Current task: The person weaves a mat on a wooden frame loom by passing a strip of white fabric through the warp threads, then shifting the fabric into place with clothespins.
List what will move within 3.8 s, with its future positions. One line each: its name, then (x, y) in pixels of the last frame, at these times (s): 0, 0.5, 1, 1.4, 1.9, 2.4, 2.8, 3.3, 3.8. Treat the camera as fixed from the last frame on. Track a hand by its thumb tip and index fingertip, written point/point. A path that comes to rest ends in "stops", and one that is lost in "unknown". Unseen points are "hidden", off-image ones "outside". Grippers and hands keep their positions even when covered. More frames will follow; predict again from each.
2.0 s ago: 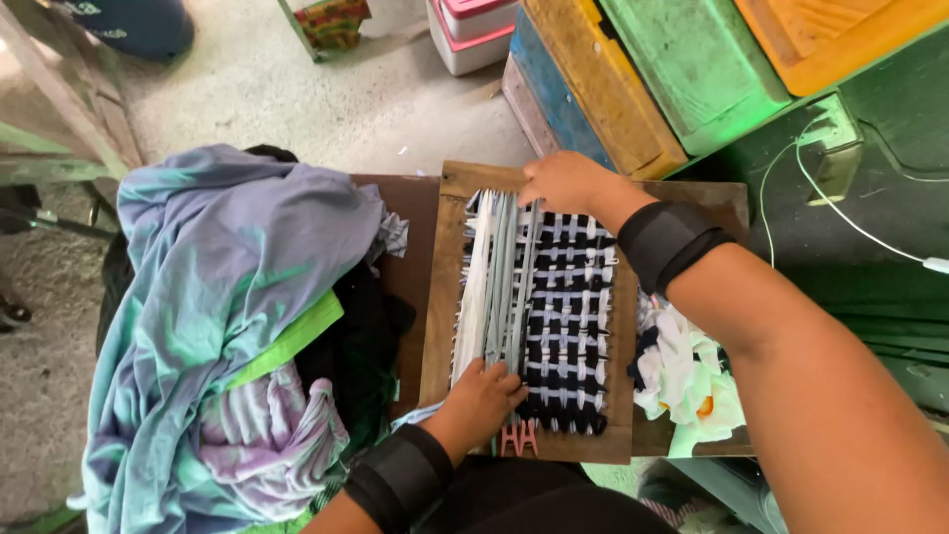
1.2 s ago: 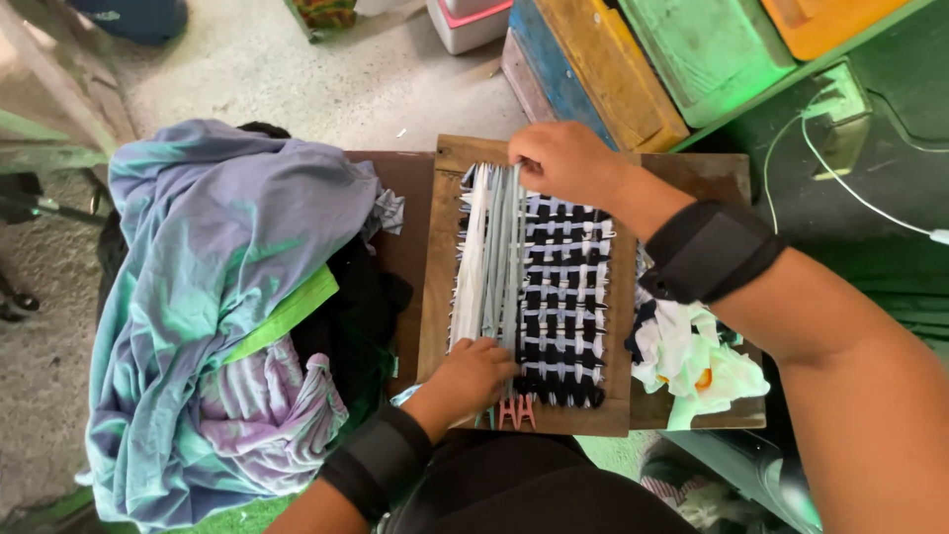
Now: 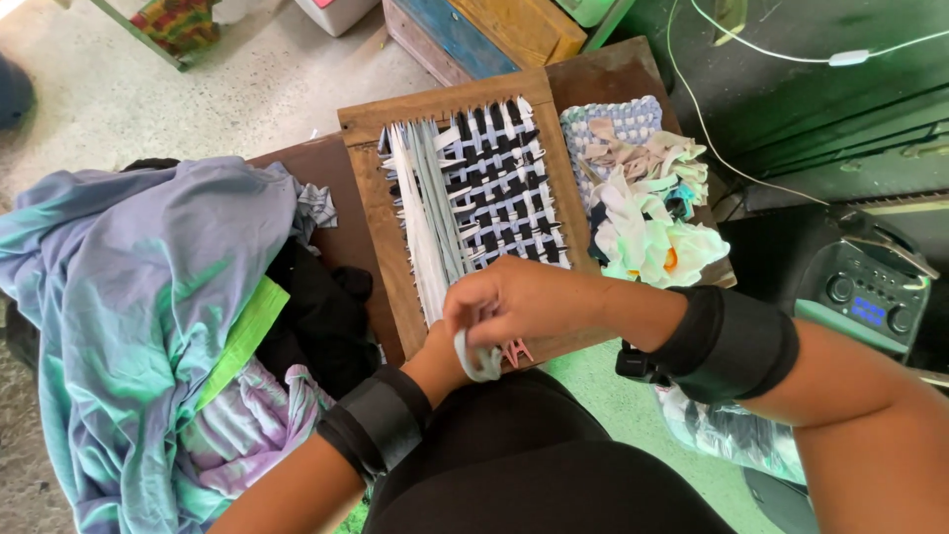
pale grey fabric strip: (472, 360) (488, 339) (494, 331) (476, 323) (488, 294) (494, 215) (443, 255) stops
left hand: (503, 354)/(505, 338) (485, 346)/(490, 324) (478, 348)/(477, 348) (489, 346)/(487, 337) (496, 345)/(486, 333) (488, 366)/(493, 327) stops
right hand: (475, 352)/(457, 345) (500, 317)/(499, 311) (495, 310)/(498, 305) (499, 311)/(495, 306) (480, 247)/(478, 247) (484, 108)/(479, 112) (485, 253)/(481, 252) (507, 293)/(491, 285) (499, 284)/(468, 292)

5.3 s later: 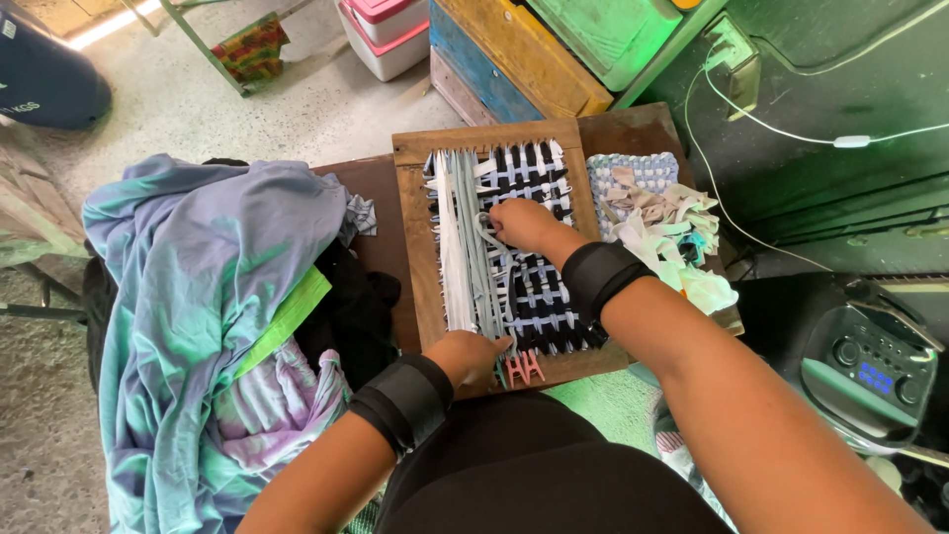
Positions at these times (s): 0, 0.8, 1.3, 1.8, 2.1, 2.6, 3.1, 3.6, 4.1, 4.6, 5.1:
pale grey fabric strip: (497, 260) (501, 294) (512, 240) (493, 295) (508, 322) (510, 331) (505, 326) (504, 316) (505, 284) (499, 280) (498, 278)
left hand: (481, 378)/(508, 335) (484, 387)/(505, 342) (475, 368)/(505, 339) (514, 304)/(498, 307) (497, 341)/(493, 334) (494, 344)/(496, 336) (519, 339)/(493, 343) (512, 338)/(495, 326) (493, 353)/(494, 316) (499, 324)/(488, 303) (497, 290)/(489, 294)
right hand: (502, 236)/(503, 229) (501, 247)/(489, 230) (519, 166)/(520, 158) (502, 298)/(493, 288) (506, 305)/(498, 298) (511, 302)/(513, 304) (511, 304)/(509, 299) (499, 299)/(508, 288) (511, 260)/(518, 248) (514, 265)/(516, 257) (509, 282)/(510, 273)

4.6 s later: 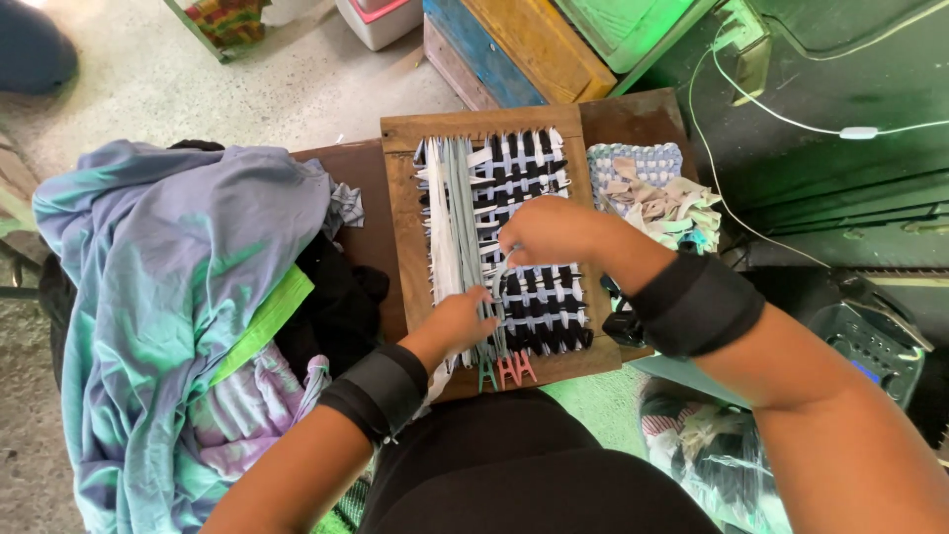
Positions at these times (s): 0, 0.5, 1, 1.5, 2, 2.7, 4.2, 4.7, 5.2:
pale grey fabric strip: (498, 282) (497, 280) (504, 311) (497, 309) (491, 303) (502, 248) (484, 272) (490, 280) (490, 280)
left hand: (496, 323)/(485, 301) (495, 289)/(487, 292) (480, 314)/(486, 302) (481, 319)/(486, 302) (498, 322)/(481, 300) (489, 331)/(487, 282) (498, 292)/(482, 283) (488, 307)/(478, 297) (487, 309)/(478, 290)
right hand: (514, 267)/(517, 257) (510, 289)/(511, 279) (507, 287)/(500, 284) (503, 279)/(495, 276) (501, 282)/(501, 279) (497, 194)/(498, 198) (490, 260)/(483, 257) (495, 267)/(493, 254) (499, 259)/(498, 256)

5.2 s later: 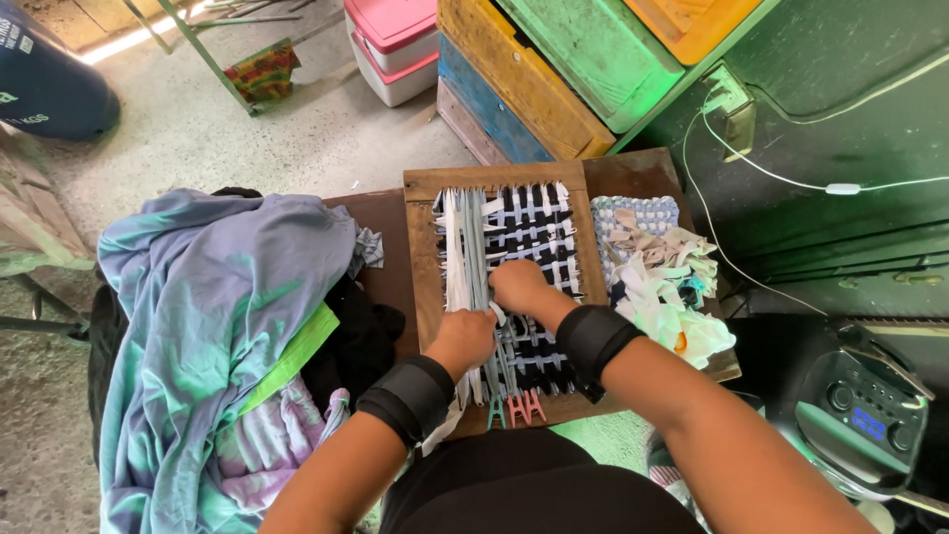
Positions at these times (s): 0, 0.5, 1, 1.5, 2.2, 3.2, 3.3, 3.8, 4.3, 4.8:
pale grey fabric strip: (497, 314) (501, 278) (503, 273) (494, 264) (501, 247) (498, 290) (498, 293) (495, 295) (498, 286) (499, 264)
left hand: (494, 342)/(485, 324) (487, 335)/(489, 317) (484, 337)/(489, 319) (485, 303)/(491, 290) (495, 282)/(495, 286) (488, 305)/(491, 287) (487, 308)/(488, 293) (481, 312)/(488, 293) (489, 313)/(484, 291) (490, 313)/(488, 283)
right hand: (505, 294)/(504, 292) (498, 244)/(500, 239) (498, 200)/(496, 190) (491, 231)/(493, 219) (513, 219)/(504, 219) (507, 277)/(503, 274) (505, 278)/(501, 276) (501, 281)/(501, 276) (500, 274)/(498, 275) (495, 224)/(497, 224)

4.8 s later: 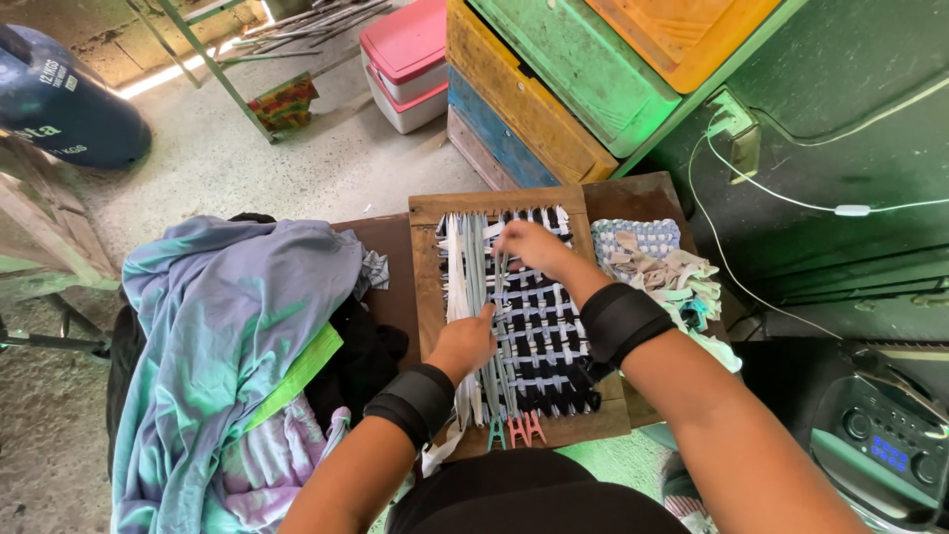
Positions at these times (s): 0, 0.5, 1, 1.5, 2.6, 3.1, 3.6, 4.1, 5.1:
pale grey fabric strip: (498, 289) (496, 283) (493, 297) (492, 292) (496, 290) (498, 264) (500, 295) (498, 275) (493, 276)
left hand: (490, 338)/(489, 308) (492, 340)/(489, 315) (484, 311)/(472, 309) (485, 308)/(477, 307) (485, 311)/(488, 304) (484, 310)/(490, 302) (478, 281)/(485, 252) (486, 289)/(488, 279) (483, 288)/(490, 270)
right hand: (494, 250)/(496, 250) (480, 228)/(487, 228) (506, 295)/(501, 289) (495, 283)/(490, 276) (501, 285)/(498, 277) (503, 215)/(501, 210) (514, 303)/(510, 299) (499, 261)/(496, 254) (498, 257)/(497, 249)

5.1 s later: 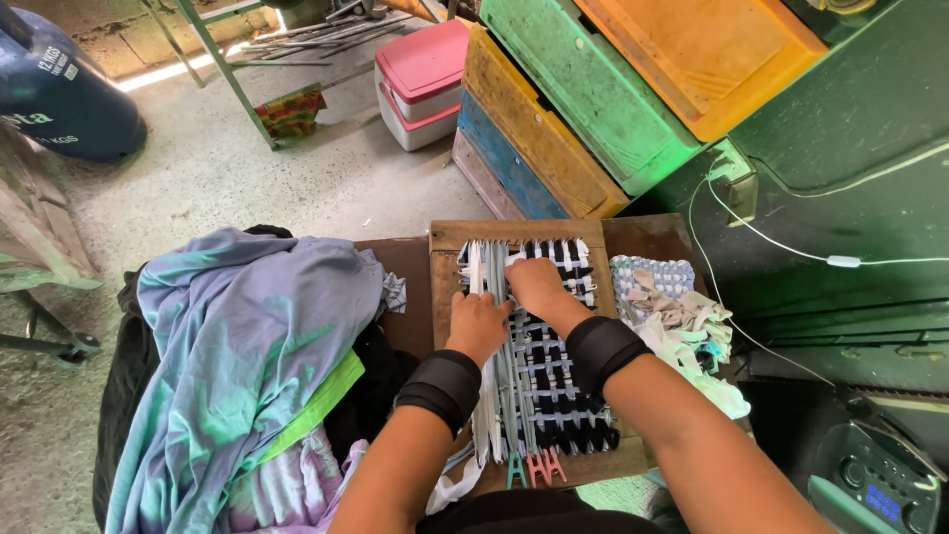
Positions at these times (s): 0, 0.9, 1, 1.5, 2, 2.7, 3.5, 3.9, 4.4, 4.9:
pale grey fabric strip: (512, 309) (518, 293) (518, 289) (520, 282) (514, 282) (508, 298) (518, 288) (515, 283) stops
left hand: (503, 321)/(511, 303) (504, 323)/(508, 296) (505, 325)/(508, 297) (500, 318)/(505, 297) (509, 315)/(505, 285) (506, 313)/(500, 288) (510, 311)/(502, 288) (511, 312)/(505, 281) (503, 276)/(511, 259) (500, 275)/(504, 257)
right hand: (518, 290)/(517, 282) (519, 255)/(519, 260) (520, 253)/(519, 258) (530, 263)/(529, 256) (520, 280)/(516, 268) (517, 268)/(520, 269) (516, 252)/(518, 253) (514, 268)/(511, 260) (517, 289)/(522, 275) (528, 244)/(527, 237)

